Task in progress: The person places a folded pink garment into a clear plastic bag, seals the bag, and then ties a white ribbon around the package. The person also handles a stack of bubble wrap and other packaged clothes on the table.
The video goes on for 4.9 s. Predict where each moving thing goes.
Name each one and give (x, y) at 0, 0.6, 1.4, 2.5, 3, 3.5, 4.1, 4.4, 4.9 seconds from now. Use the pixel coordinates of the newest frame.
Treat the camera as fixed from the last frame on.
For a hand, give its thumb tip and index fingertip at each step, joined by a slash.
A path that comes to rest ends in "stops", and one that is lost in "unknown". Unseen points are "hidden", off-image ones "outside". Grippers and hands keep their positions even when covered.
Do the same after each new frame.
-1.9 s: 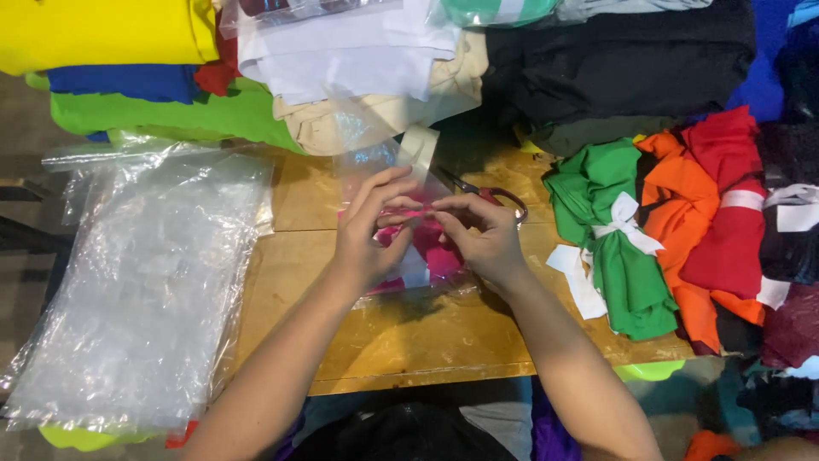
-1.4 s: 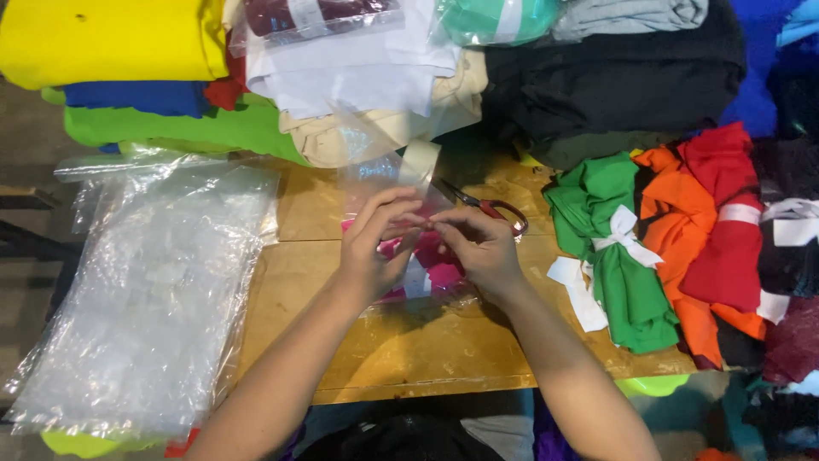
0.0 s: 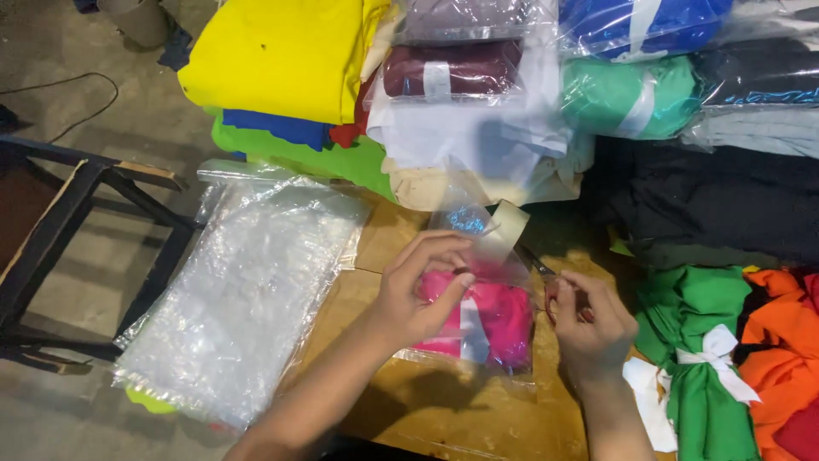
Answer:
piece of clear tape: hidden hidden (320, 123) (305, 90) stops
piece of clear tape: hidden hidden hidden (321, 184) (347, 168) (313, 159) (285, 128) (244, 92) (239, 84)
left hand: (468, 276)/(469, 246) (304, 329)/(316, 284) (315, 204)/(306, 179) (287, 183)/(303, 161) (289, 185)/(303, 163) (315, 194)/(328, 188) (315, 198)/(324, 203) (310, 197)/(325, 199) (309, 197)/(324, 188)
right hand: (569, 281)/(567, 275) (547, 283)/(544, 279) (318, 112)/(321, 110) (311, 178)/(316, 162) (350, 168)/(346, 163) (309, 148)/(305, 145) (276, 126)/(276, 93) (236, 88)/(235, 93) (242, 91)/(219, 55)

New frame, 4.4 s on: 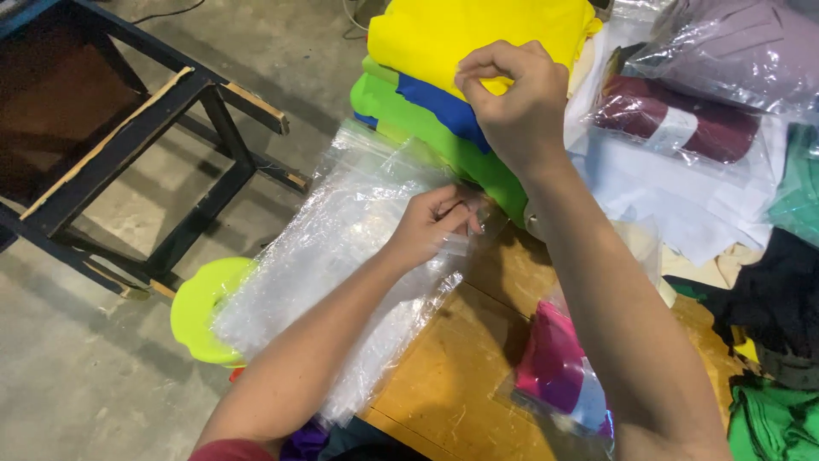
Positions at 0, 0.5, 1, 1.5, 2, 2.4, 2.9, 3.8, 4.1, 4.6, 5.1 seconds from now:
piece of clear tape: hidden hidden (456, 226) (480, 219) (551, 137) (494, 209) (494, 204) (495, 206) (523, 179) (554, 133) (556, 118)
left hand: (472, 205)/(481, 210) (473, 205)/(483, 198) (461, 188)/(467, 176) (463, 200)/(462, 198) (475, 213)/(477, 214) (468, 187)/(488, 203) (481, 209)/(481, 199) (485, 210)/(488, 205) (489, 222)/(491, 223) (491, 230)/(492, 236) (492, 231)/(488, 237)
right hand: (464, 70)/(460, 75) (465, 74)/(481, 33) (461, 227)/(469, 211) (493, 217)/(493, 207) (557, 135)/(565, 126) (512, 205)/(506, 202) (527, 202)/(515, 164) (508, 199)/(503, 196) (543, 178)/(533, 174) (555, 134)/(578, 95) (560, 119)/(565, 113)

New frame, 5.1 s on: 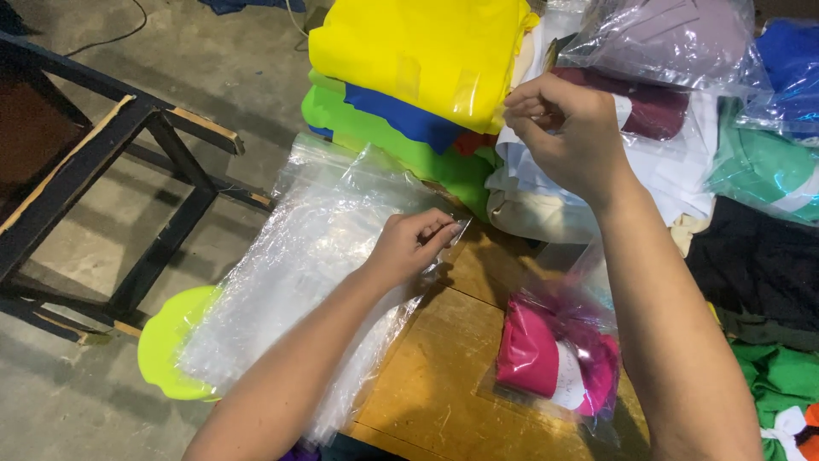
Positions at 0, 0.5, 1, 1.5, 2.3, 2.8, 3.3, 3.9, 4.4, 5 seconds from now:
stack of clear plastic bags: (317, 284) (317, 284) (317, 284) (317, 284) (317, 284) (317, 284) (317, 284) (317, 284) (328, 302) (330, 295)
left hand: (457, 231)/(454, 237) (458, 231)/(455, 237) (458, 231)/(453, 236) (457, 231)/(454, 236) (458, 232)/(453, 235) (458, 232)/(456, 235) (458, 231)/(454, 234) (460, 246)/(459, 239) (478, 289)/(474, 281) (347, 279)/(342, 244)
right hand: (505, 115)/(508, 110) (490, 134)/(507, 76) (500, 119)/(511, 121) (494, 116)/(498, 121) (484, 113)/(494, 116) (477, 122)/(494, 117) (487, 121)/(500, 125) (554, 251)/(552, 222) (607, 365)/(609, 350) (453, 356)/(441, 323)

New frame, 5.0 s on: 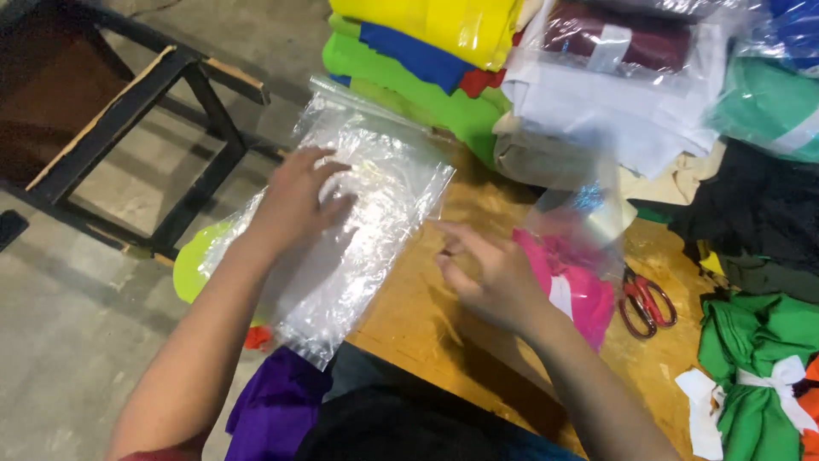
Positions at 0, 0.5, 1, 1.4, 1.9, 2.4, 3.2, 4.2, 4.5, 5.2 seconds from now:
stack of clear plastic bags: (338, 223) (349, 228) (354, 236) (360, 236) (352, 221) (359, 209) (358, 232) (367, 239) (358, 240) (349, 249)
left hand: (351, 200)/(349, 169) (310, 220)/(289, 184) (348, 130)/(340, 98) (354, 126)/(344, 102) (335, 72)/(330, 57) (338, 67)/(336, 48) (381, 127)/(391, 94) (408, 150)/(395, 131) (409, 150)/(399, 125) (387, 137)/(380, 141)
right hand: (441, 263)/(430, 230) (385, 262)/(381, 230) (380, 269)/(385, 235) (379, 267)/(384, 234) (379, 267)/(382, 231) (437, 219)/(436, 205) (481, 135)/(455, 123) (462, 148)/(467, 128) (439, 138)/(442, 123) (423, 156)/(419, 143)

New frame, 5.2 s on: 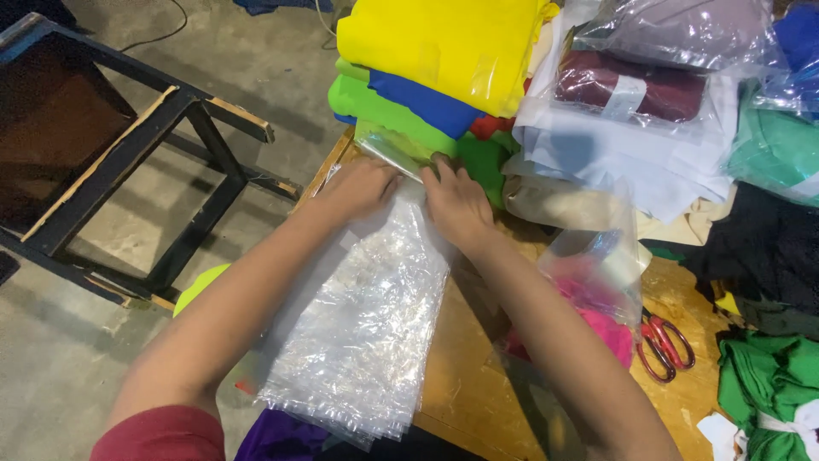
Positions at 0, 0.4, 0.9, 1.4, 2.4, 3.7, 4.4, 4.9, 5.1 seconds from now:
stack of clear plastic bags: (361, 295) (359, 296) (360, 297) (368, 299) (370, 301) (362, 289) (344, 266) stops
left hand: (398, 180)/(390, 183) (368, 179)/(378, 169) (370, 177)/(368, 172) (386, 180)/(386, 171) (388, 166)/(396, 162) (331, 281)/(298, 259) (465, 346)/(462, 304) outside outside
right hand: (435, 200)/(432, 188) (432, 190)/(409, 176) (451, 187)/(431, 180) (458, 203)/(447, 202) (409, 179)/(420, 188) (410, 352)/(428, 302) (482, 362)/(482, 328) outside outside/(606, 439)

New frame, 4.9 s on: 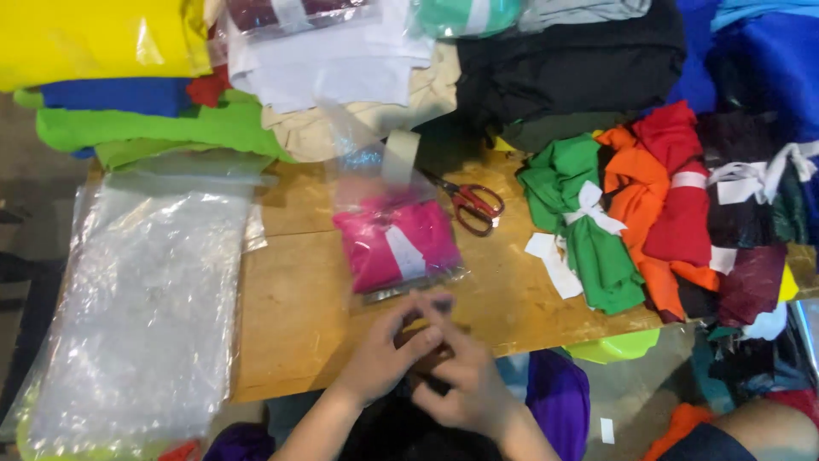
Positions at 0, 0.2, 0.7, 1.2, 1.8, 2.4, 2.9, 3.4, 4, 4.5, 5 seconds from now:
pink garment in clear plastic bag: (394, 233) (394, 233) (394, 233) (386, 224) (387, 221) (384, 225) (390, 230) (404, 236) (419, 262) (414, 259) (412, 261)
left hand: (438, 331)/(449, 302) (481, 344)/(474, 334) (489, 305)/(482, 296) (462, 220)/(464, 214) (424, 240)/(423, 234) (420, 232)/(423, 228) (423, 240)/(427, 230) (414, 249)/(409, 231) (394, 236)/(394, 230) (396, 209)/(371, 185) (395, 209)/(386, 212)
right hand: (412, 373)/(413, 371) (396, 396)/(409, 300) (467, 354)/(460, 313) (523, 215)/(518, 210) (509, 236)/(506, 225) (485, 238)/(483, 226) (479, 248)/(478, 235) (440, 220)/(456, 186) (459, 235)/(464, 211) (460, 232)/(465, 209) (458, 235)/(469, 233)

